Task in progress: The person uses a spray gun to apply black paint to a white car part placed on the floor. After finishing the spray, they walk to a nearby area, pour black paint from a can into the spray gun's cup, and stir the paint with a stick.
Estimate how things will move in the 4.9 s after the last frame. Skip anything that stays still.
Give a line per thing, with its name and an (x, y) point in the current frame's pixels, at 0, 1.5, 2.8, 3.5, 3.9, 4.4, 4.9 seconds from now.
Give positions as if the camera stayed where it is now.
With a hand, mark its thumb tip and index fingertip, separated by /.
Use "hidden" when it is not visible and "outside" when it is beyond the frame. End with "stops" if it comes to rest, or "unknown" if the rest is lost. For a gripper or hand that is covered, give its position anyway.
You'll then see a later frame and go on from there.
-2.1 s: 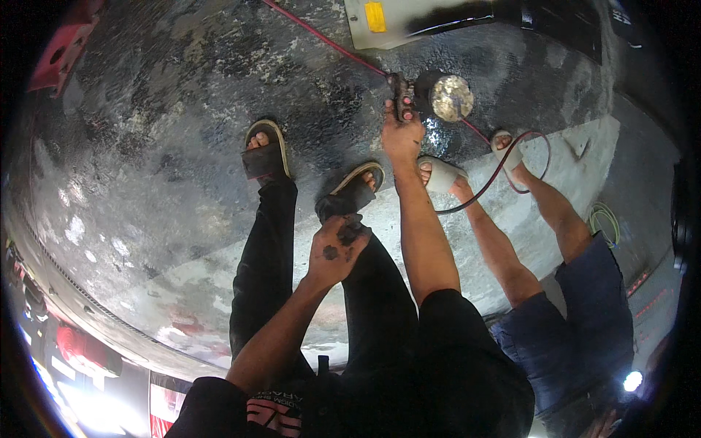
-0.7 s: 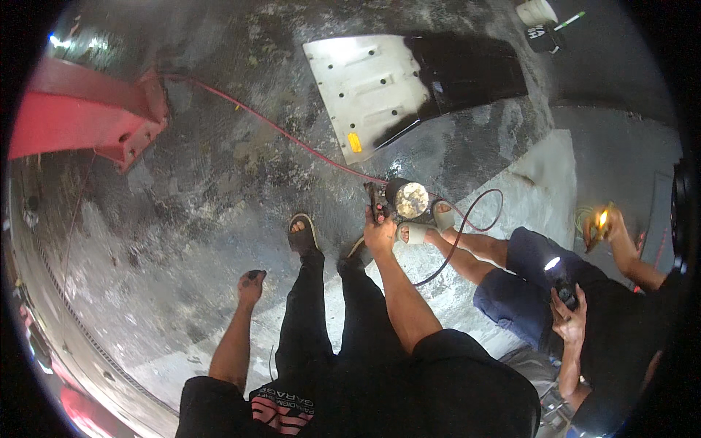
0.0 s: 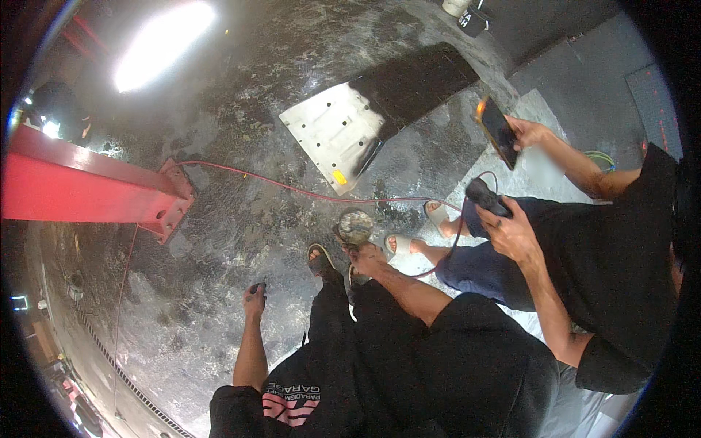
paint spray gun with black cup and red hose: (350, 234) (272, 352) (185, 371) (156, 394) (159, 379) (127, 385) (99, 393)
round paint-stained spray cup lid: (355, 226) (266, 345) (178, 363) (151, 390) (159, 377) (124, 383) (93, 389)
left hand: (263, 284)/(263, 285) (281, 414)/(282, 412) (256, 433)/(264, 429) outside/(173, 437) (165, 422)/(167, 419) (154, 418)/(157, 416) (152, 430)/(154, 430)
right hand: (346, 255)/(352, 250) (283, 367)/(282, 350) (194, 384)/(193, 373) (163, 404)/(163, 394) (164, 389)/(167, 381) (134, 393)/(135, 390) (106, 401)/(107, 396)

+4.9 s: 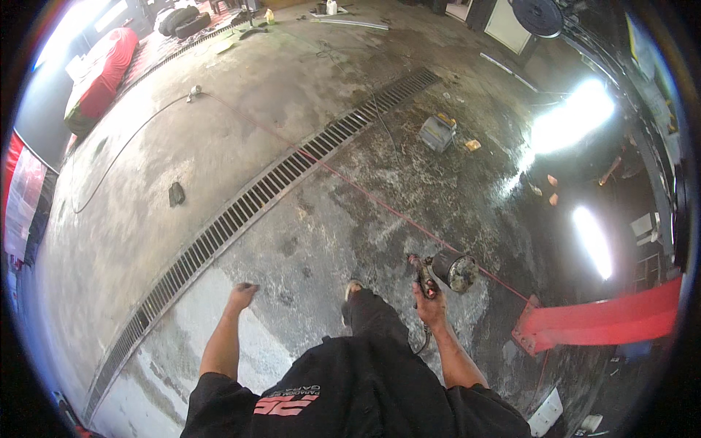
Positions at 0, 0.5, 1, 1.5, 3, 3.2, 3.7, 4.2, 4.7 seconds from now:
paint spray gun with black cup and red hose: (438, 274) (355, 103) (286, 29) outside (312, 21) (321, 34) (327, 60) stops
round paint-stained spray cup lid: (462, 274) (375, 107) (302, 34) outside (315, 22) (324, 36) (293, 45) (286, 47) (281, 44)
left hand: (256, 291)/(253, 288) (255, 250)/(255, 260) (249, 39)/(248, 38) outside (313, 21)/(317, 20) (324, 36)/(328, 35) (296, 45)/(294, 47) (289, 48)/(287, 51) (282, 41)/(279, 46)
right hand: (415, 285)/(420, 284) (341, 123)/(344, 124) (279, 50)/(282, 42) (269, 6)/(268, 7) (304, 32)/(311, 36) (312, 48)/(318, 50) (318, 66)/(320, 70) (312, 69)/(318, 74) (307, 58)/(315, 64)

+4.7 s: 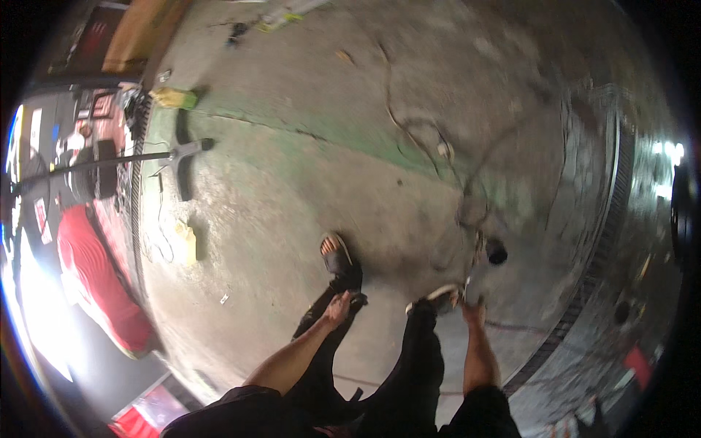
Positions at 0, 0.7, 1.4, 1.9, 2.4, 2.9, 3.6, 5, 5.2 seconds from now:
round paint-stained spray cup lid: (357, 301) (191, 201) hidden hidden hidden hidden hidden hidden hidden
open metal can of black paint: hidden outside outside outside outside outside (205, 49) (513, 363) (521, 339)
left hand: (347, 293)/(348, 295) (196, 185)/(203, 195) (238, 12)/(236, 15) outside outside outside (141, 83)/(247, 28) (469, 357)/(491, 339) (482, 346)/(503, 324)
right hand: (458, 299)/(480, 294) (415, 191)/(433, 187) outside outside outside unknown

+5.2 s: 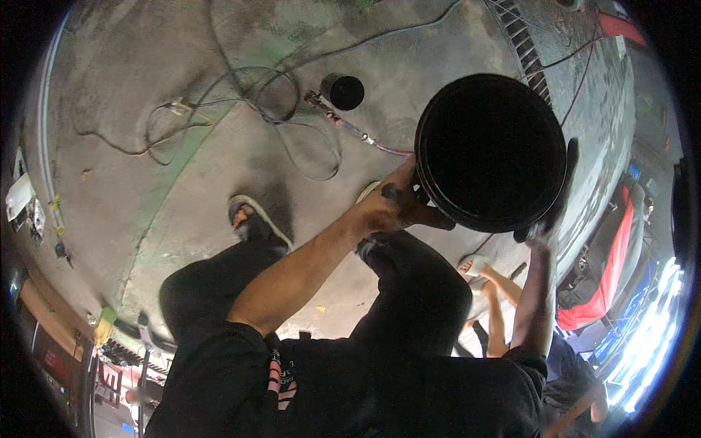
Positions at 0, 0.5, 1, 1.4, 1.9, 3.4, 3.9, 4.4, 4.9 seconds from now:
round paint-stained spray cup lid: hidden hidden (387, 163) (390, 163) (389, 162) (392, 156) (395, 158) (402, 161) (406, 161)
open metal can of black paint: (490, 153) (419, 105) (401, 112) (402, 111) (397, 110) (391, 111) (396, 110) (403, 110) (406, 109)
left hand: (442, 225)/(442, 157) (415, 168)/(407, 122) (401, 154)/(404, 126) (401, 151)/(408, 131) (400, 150)/(411, 127) (389, 139)/(407, 115) (394, 140)/(412, 114) (397, 140)/(422, 121) (402, 140)/(421, 115)
right hand: (507, 257)/(562, 139) (451, 163)/(486, 62) (427, 162)/(445, 56) (428, 150)/(452, 56) (422, 135)/(445, 47) (401, 113)/(420, 37) (411, 113)/(423, 42) (417, 114)/(431, 39) (430, 104)/(429, 40)

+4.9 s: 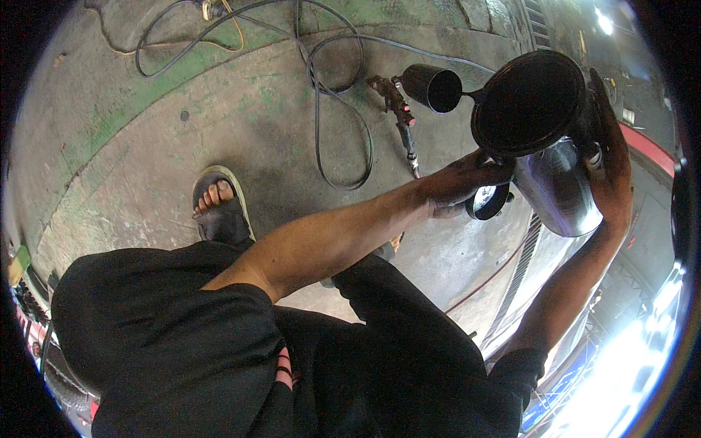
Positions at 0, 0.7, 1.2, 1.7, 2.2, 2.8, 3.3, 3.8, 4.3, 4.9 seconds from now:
left hand: (509, 171)/(513, 154) (510, 172)/(513, 150) (513, 169)/(513, 148) (515, 165)/(515, 143) (511, 168)/(514, 149) (511, 164)/(513, 145) (506, 156)/(519, 159) stops
right hand: (576, 146)/(592, 89) (581, 144)/(597, 82) (583, 136)/(595, 79) (583, 128)/(596, 76) (581, 132)/(594, 72) (580, 133)/(594, 65) (574, 117)/(583, 67) (574, 124)/(588, 58) (573, 120)/(586, 56) (574, 113)/(586, 68)

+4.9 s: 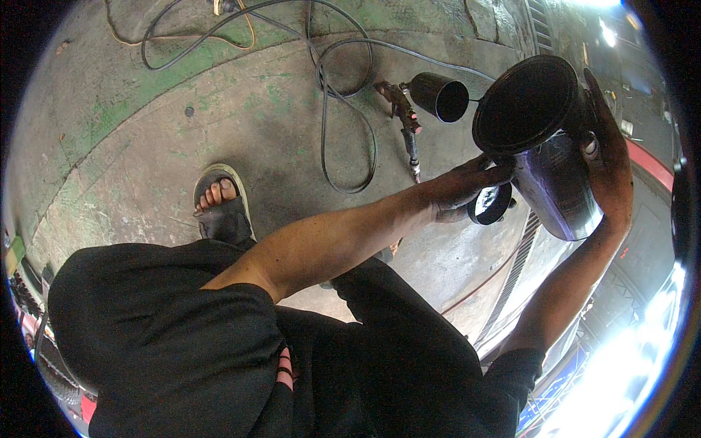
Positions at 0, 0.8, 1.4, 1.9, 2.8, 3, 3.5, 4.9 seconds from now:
round paint-stained spray cup lid: (490, 203) (480, 202) hidden hidden hidden hidden outside hidden
open metal can of black paint: (537, 145) (530, 146) (520, 162) (246, 80) (156, 133) (158, 132) (158, 132) hidden
left hand: (510, 169)/(512, 157) (504, 174)/(507, 159) (471, 203)/(491, 169) (212, 191)/(218, 117) (166, 184)/(149, 143) (157, 268)/(130, 229) outside unknown
right hand: (576, 129)/(589, 87) (574, 149)/(584, 103) (566, 217)/(564, 187) (393, 118)/(381, 75) (390, 155)/(381, 146) (428, 187)/(421, 179) (518, 253)/(517, 247) unknown

